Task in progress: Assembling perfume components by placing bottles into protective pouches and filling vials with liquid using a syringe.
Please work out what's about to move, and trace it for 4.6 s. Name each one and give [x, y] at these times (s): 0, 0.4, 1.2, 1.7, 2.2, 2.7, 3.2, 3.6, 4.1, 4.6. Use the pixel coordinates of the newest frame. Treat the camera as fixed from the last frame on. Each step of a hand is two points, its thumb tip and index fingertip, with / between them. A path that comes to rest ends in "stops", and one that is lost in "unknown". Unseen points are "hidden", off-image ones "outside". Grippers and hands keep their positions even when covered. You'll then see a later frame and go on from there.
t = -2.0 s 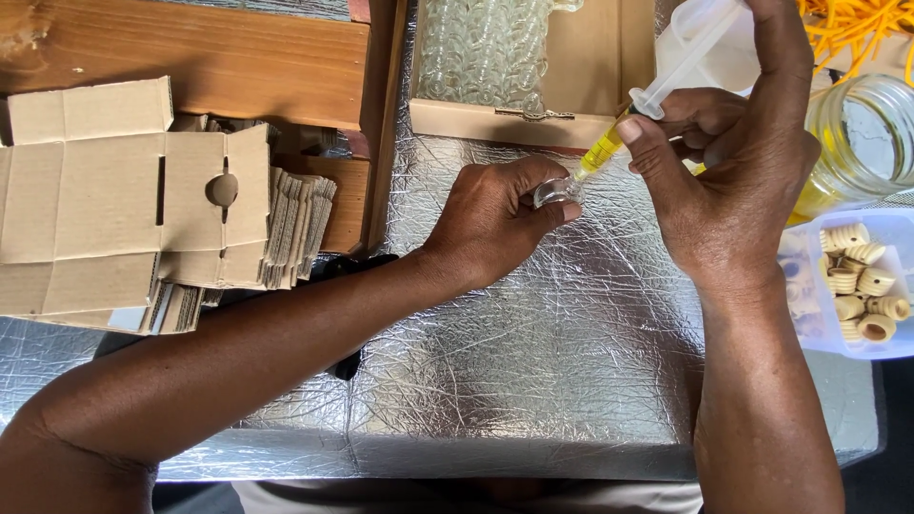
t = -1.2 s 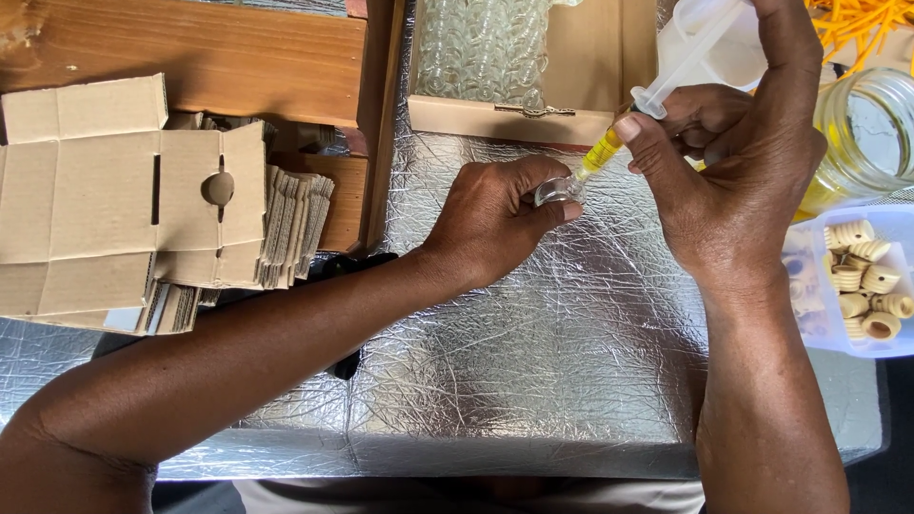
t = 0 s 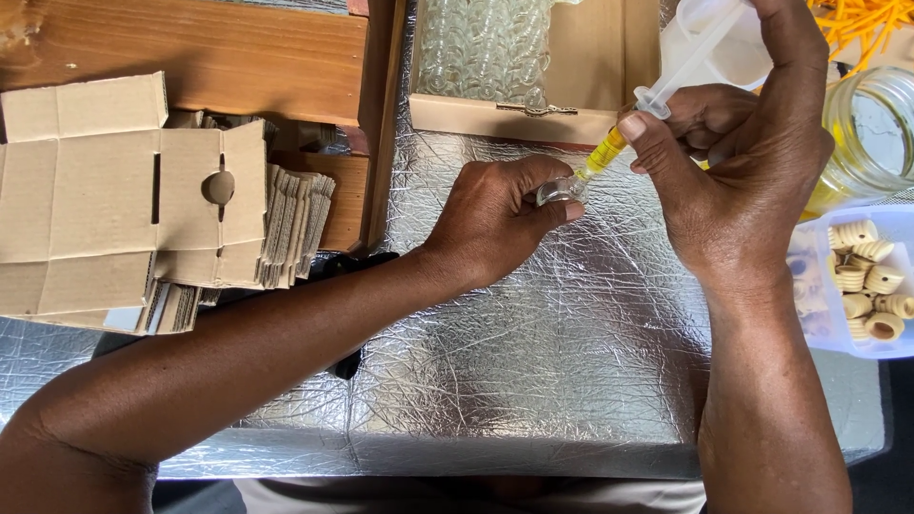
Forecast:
right hand: [628, 103]/outside [629, 105]/outside [641, 101]/[797, 3] [633, 105]/[778, 9] [631, 105]/[776, 7] [633, 107]/[778, 3] [632, 107]/[778, 5] [633, 108]/[772, 6] stops

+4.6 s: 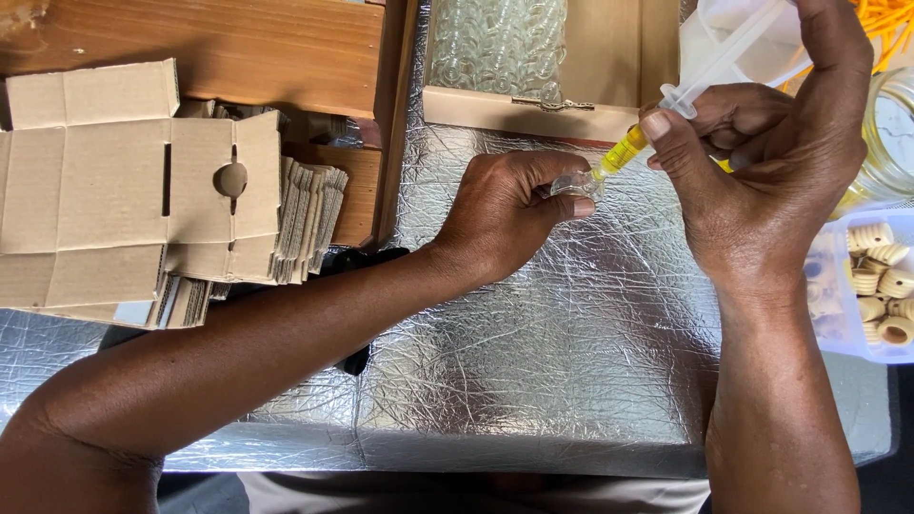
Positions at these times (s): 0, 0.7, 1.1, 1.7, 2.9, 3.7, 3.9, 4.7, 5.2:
plastic syringe with yellow liquid: [685, 94] [690, 92] [757, 62] [712, 77] [692, 95] [680, 97] [678, 96] stops
small clear glass vial: [576, 186] [577, 186] [558, 185] [557, 186] [566, 193] stops
left hand: [591, 205]/[594, 172] [594, 207]/[597, 172] [570, 210]/[568, 177] [573, 200]/[572, 182] [583, 210]/[587, 173] [583, 212]/[583, 175] stops
right hand: [654, 102]/[799, 1] [657, 102]/outside [735, 56]/outside [686, 83]/outside [656, 103]/[809, 7] [642, 105]/[779, 8] [642, 104]/[778, 0] [638, 110]/[768, 8] [639, 111]/[768, 10]

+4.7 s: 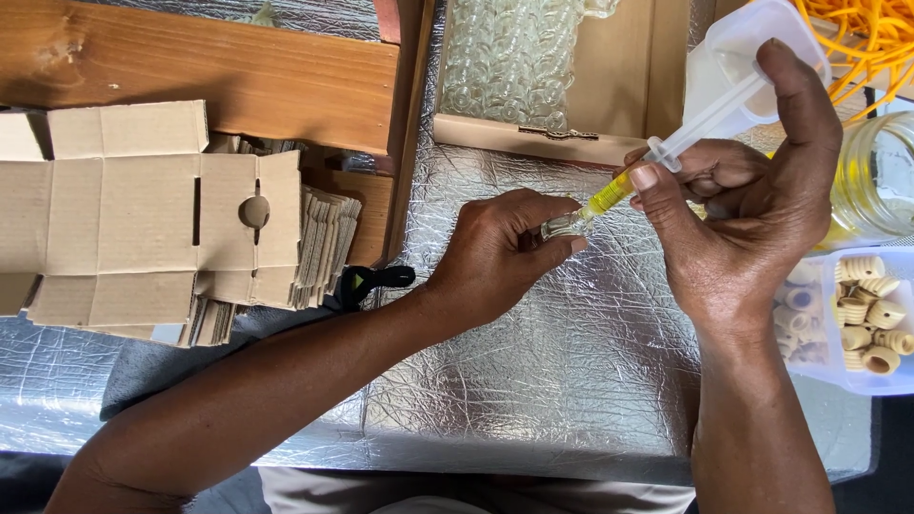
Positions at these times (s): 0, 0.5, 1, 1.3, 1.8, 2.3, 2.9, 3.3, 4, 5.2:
right hand: [636, 154]/[761, 74] [637, 155]/[761, 75] [636, 154]/[759, 74] [635, 154]/[759, 71] [635, 158]/[753, 76] [633, 155]/[751, 72] [638, 155]/[746, 74] [635, 155]/[742, 74] [637, 157]/[739, 77] [633, 155]/[730, 81]

